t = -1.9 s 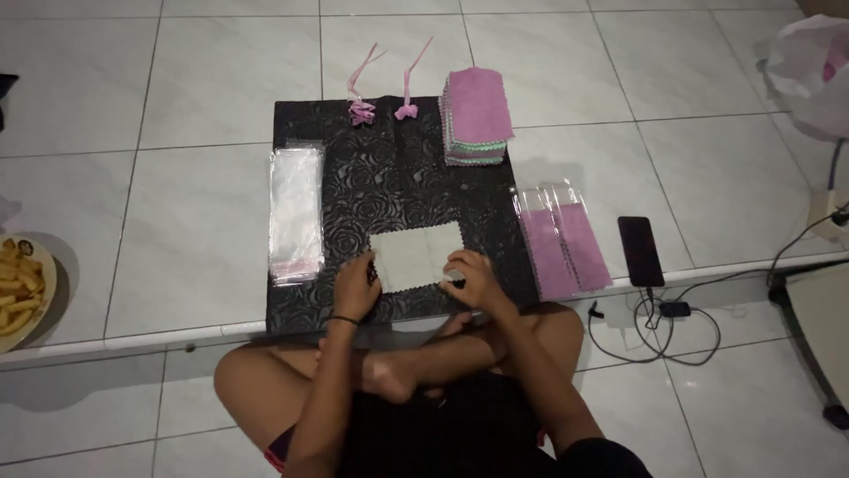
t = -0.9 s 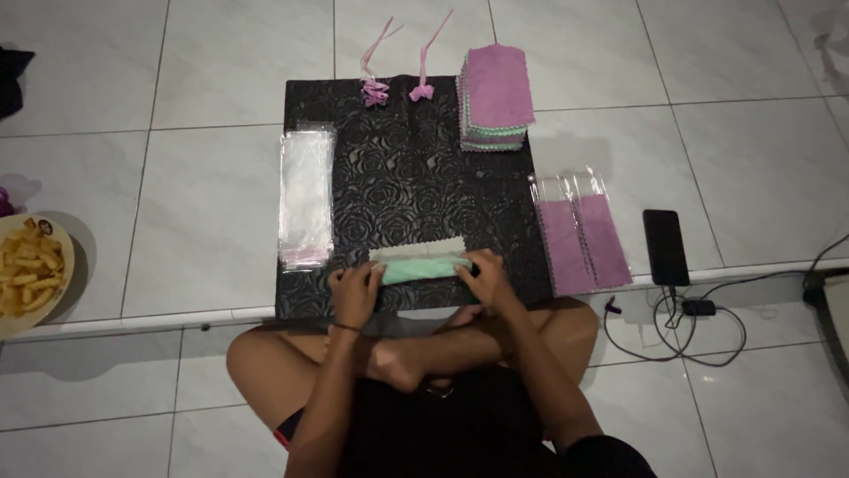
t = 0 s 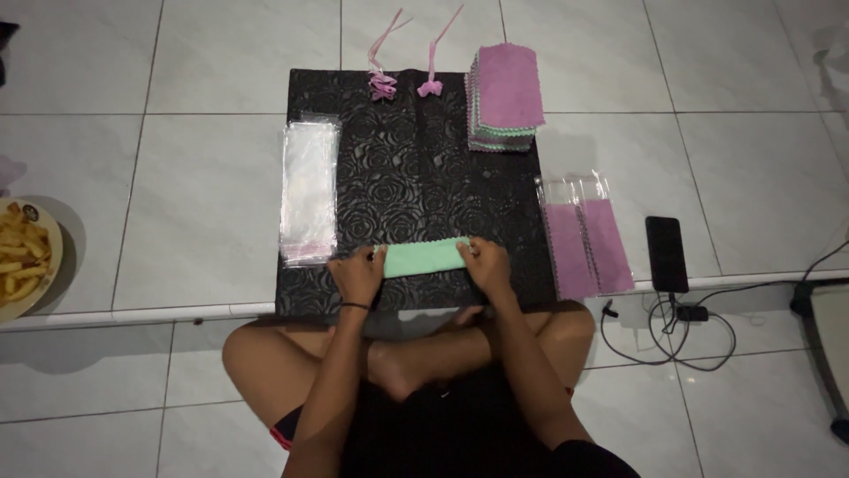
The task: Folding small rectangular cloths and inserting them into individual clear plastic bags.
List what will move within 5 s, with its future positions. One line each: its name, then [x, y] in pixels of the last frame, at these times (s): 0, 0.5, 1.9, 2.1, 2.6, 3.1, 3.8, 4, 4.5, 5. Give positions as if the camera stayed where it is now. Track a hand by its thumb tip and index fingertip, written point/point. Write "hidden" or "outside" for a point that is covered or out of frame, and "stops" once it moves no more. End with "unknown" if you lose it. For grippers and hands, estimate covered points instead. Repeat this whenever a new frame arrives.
left hand: [382, 248]/[373, 252] [382, 249]/[372, 251] [441, 285]/[418, 252] [435, 287]/[418, 250] [425, 287]/[411, 251] [378, 275]/[379, 248] [384, 272]/[377, 251] [361, 259]/[361, 254] [315, 238]/[310, 235] [308, 226]/[304, 225]
right hand: [458, 248]/[467, 247] [458, 247]/[469, 245] [463, 244]/[471, 234] [412, 284]/[425, 254] [440, 269]/[455, 244] [363, 287]/[374, 251] [424, 264]/[442, 237] stops

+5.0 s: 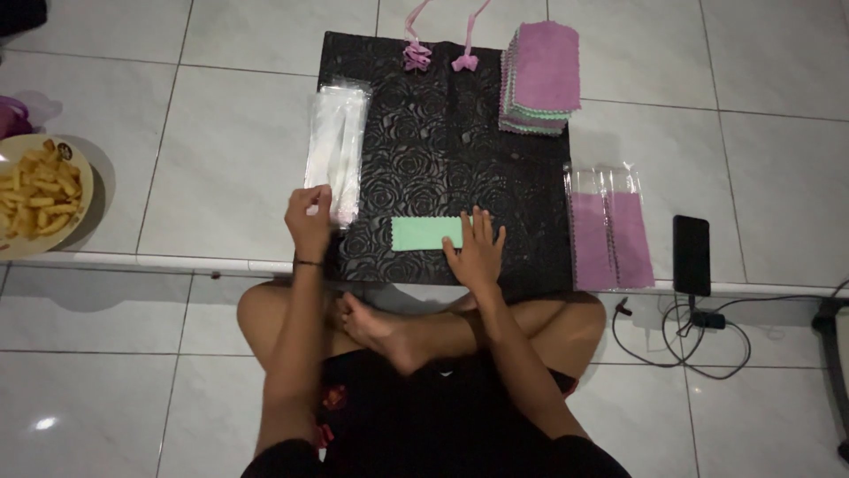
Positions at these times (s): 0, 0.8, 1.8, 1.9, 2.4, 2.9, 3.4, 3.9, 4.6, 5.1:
clear plastic bag: [332, 159] [446, 246] [431, 284] [431, 285] [419, 293] [423, 292] [459, 286] [449, 275] [449, 282] [430, 285]
left hand: [330, 189]/[326, 188] [432, 279]/[436, 278] [445, 297]/[441, 294] [444, 296]/[443, 295] [441, 298]/[442, 296] [452, 315]/[444, 295] [408, 304]/[403, 298] [391, 275]/[389, 273] [389, 276]/[387, 276] [377, 275]/[354, 257]
right hand: [445, 238]/[464, 214] [437, 299]/[446, 280] [469, 286]/[462, 284] [470, 286]/[464, 283] [479, 289]/[488, 269] [471, 294]/[476, 292] [527, 272]/[527, 276] [518, 274]/[517, 276] [522, 270]/[520, 272] [497, 279]/[497, 280]

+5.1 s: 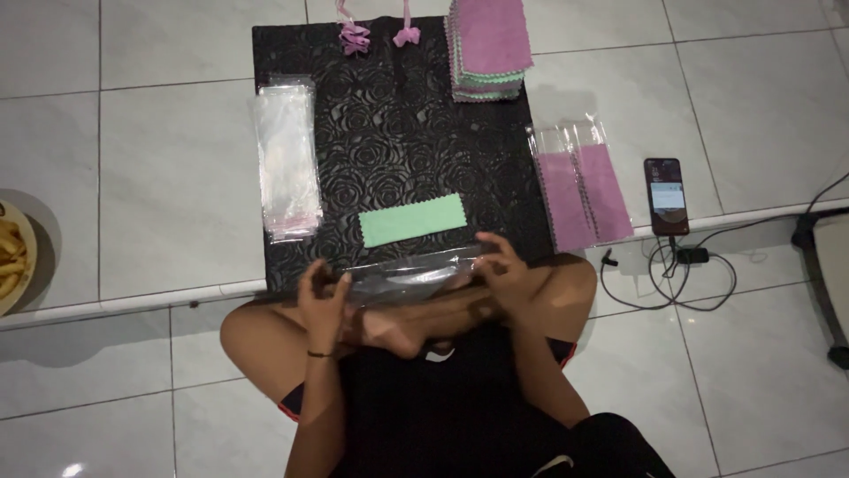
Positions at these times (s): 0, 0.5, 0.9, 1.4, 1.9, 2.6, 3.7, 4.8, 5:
green and gray cloth: [413, 220] [413, 220] [413, 220] [413, 220] [411, 221] [415, 222] [427, 223] [461, 229] [463, 231]
clear plastic bag: [407, 279] [383, 290] [374, 295] [374, 296] [363, 291] [354, 289] [352, 278] stops
left hand: [352, 277]/[326, 263] [450, 317]/[429, 268] [428, 312]/[413, 267] [410, 307]/[398, 280] [381, 299]/[359, 278] [371, 298]/[348, 280] [371, 284]/[345, 265] [387, 281]/[374, 256] [384, 282]/[373, 258]
right hand: [473, 261]/[473, 263] [429, 287]/[433, 265] [423, 298]/[423, 294] [425, 297]/[420, 283] [406, 241]/[400, 224] [395, 228]/[398, 215] [404, 232]/[402, 230] [435, 245]/[430, 245] [436, 246]/[431, 246]

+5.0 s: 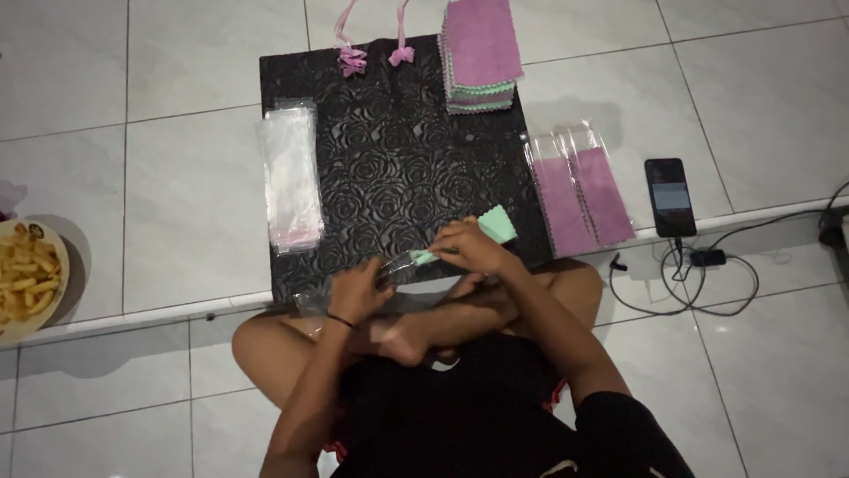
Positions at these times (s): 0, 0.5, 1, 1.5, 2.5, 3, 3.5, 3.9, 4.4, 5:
green and gray cloth: [462, 239] [460, 242] [457, 245] [451, 246] [443, 258] [449, 304] [423, 268] [419, 260] [428, 266] [427, 280]
clear plastic bag: [357, 287] [361, 285] [364, 283] [374, 278] [402, 279] [436, 317] [420, 291] [418, 278] [425, 278] [426, 287]
left hand: [389, 292]/[378, 270] [392, 289]/[383, 263] [393, 288]/[386, 259] [408, 282]/[395, 262] [386, 285]/[394, 270] [422, 324]/[424, 306] [416, 295]/[414, 283] [419, 284]/[415, 278] [429, 281]/[425, 272] [429, 284]/[424, 271]
right hand: [436, 255]/[432, 255] [433, 258]/[428, 256] [448, 243]/[438, 237] [444, 243]/[440, 237] [479, 263]/[474, 240] [470, 312]/[472, 274] [471, 362]/[469, 346] [471, 276]/[467, 257] [442, 252]/[451, 246] [441, 267]/[438, 260]

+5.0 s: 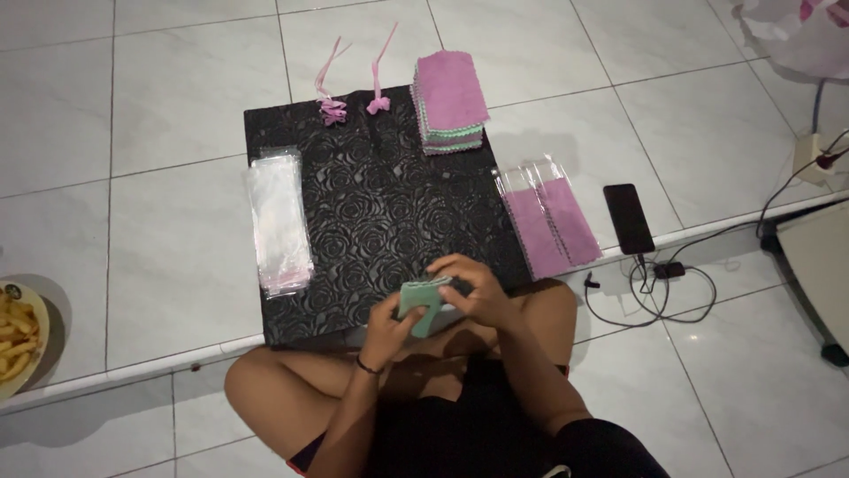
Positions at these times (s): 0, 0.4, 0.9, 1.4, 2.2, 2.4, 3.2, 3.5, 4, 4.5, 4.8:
green and gray cloth: [423, 305] [421, 308] [420, 315] [428, 317] [434, 287] [449, 267] [549, 221] [546, 224] stops
clear plastic bag: [423, 312] [421, 314] [420, 317] [427, 318] [420, 277] [438, 262] [544, 213] [542, 216] stops
left hand: [423, 310]/[418, 298] [424, 314]/[416, 297] [423, 316]/[418, 302] [434, 330]/[424, 305] [414, 266]/[403, 290] [422, 273]/[413, 261] [405, 298]/[405, 294] [409, 299]/[408, 294] stops
right hand: [438, 290]/[435, 284] [438, 300]/[432, 288] [440, 296]/[436, 277] [444, 299]/[442, 299] [468, 313]/[469, 301] [489, 293]/[492, 283] [574, 245]/[575, 247] [571, 249]/[572, 252] [571, 251]/[574, 253] [570, 253]/[577, 251] [565, 255]/[575, 251]

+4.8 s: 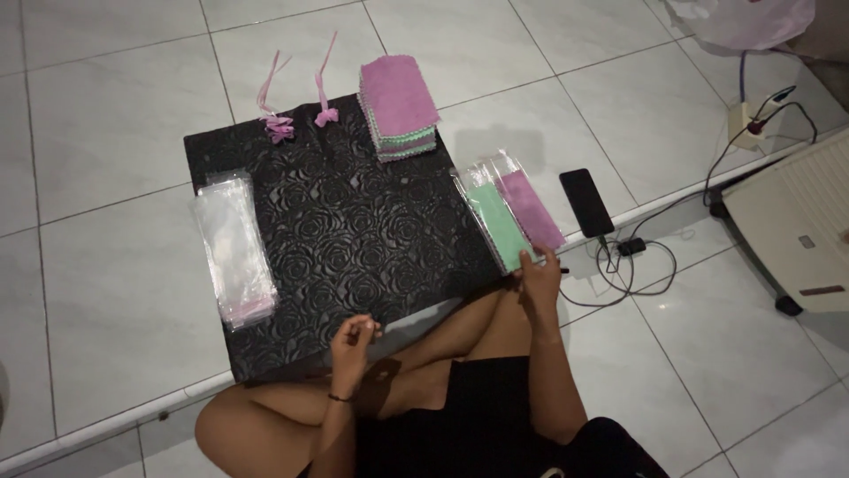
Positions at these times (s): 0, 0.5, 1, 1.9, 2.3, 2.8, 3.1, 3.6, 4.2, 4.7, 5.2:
pink and gray cloth: [399, 96] [399, 96] [399, 96] [400, 90] [385, 89] [360, 217] [362, 248] [365, 250] [363, 273] [364, 285] [367, 284]
left hand: [372, 321]/[373, 319] [339, 278]/[330, 272] [334, 274]/[323, 266] [333, 275]/[327, 274] [331, 272]/[323, 274] [326, 275]/[321, 273] [331, 284]/[322, 271] [334, 287]/[339, 267] [331, 313]/[335, 301] [334, 306]/[331, 317] [330, 309]/[324, 308]
right hand: [522, 253]/[532, 247] [472, 250]/[473, 246] [397, 142]/[394, 131] [400, 124]/[403, 124] [403, 64]/[401, 66] [382, 152]/[380, 154] [407, 214]/[411, 201] [390, 281]/[396, 259] [410, 284]/[404, 282] [403, 269]/[406, 260] [406, 263]/[410, 257]

